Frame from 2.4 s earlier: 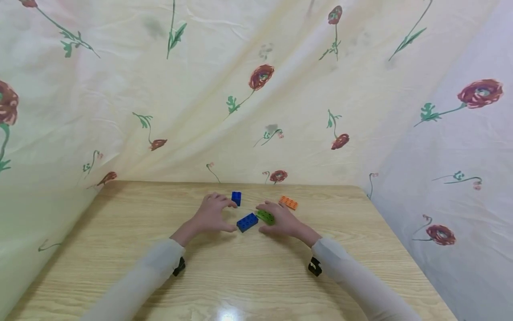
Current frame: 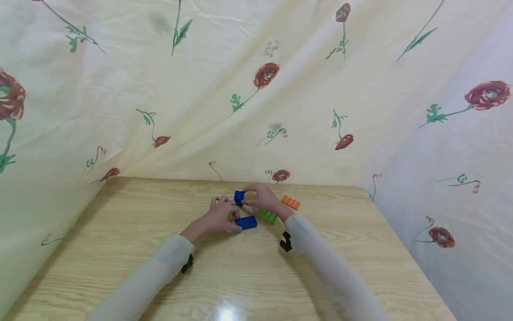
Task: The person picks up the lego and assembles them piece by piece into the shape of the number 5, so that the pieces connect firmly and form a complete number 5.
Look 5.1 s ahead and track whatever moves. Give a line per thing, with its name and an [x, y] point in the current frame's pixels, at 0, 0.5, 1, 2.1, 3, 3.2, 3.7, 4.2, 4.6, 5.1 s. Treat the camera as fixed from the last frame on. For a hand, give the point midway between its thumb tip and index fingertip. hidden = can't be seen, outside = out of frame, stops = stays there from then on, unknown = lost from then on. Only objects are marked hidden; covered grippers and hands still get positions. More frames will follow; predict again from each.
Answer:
small blue square lego brick: [240, 198] [248, 202] [252, 208] [249, 213] stops
right hand: [250, 197] [259, 200] [263, 207] [259, 213] stops

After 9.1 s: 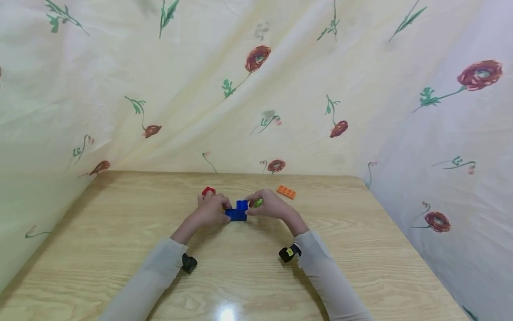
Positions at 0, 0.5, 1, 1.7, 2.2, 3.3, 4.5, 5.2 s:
lime green lego plate: [258, 202] [258, 202] [258, 202] [258, 202] [264, 205] [263, 205] [253, 186] [242, 191]
right hand: [253, 208] [253, 207] [262, 201] [273, 205] [275, 208] [276, 208] [265, 189] [255, 195]

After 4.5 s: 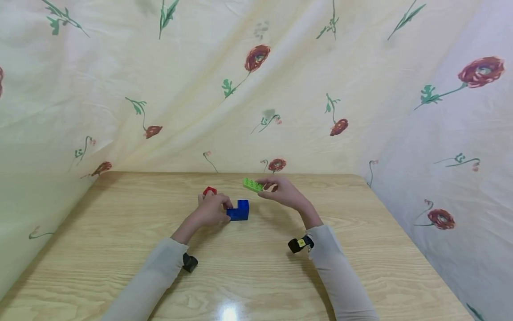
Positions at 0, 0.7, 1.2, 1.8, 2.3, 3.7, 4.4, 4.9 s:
lime green lego plate: [253, 185] [243, 191] [240, 193] [239, 194] [238, 196] [237, 199] [237, 201] [238, 204]
right hand: [266, 189] [255, 194] [253, 197] [252, 198] [252, 199] [250, 200] stops

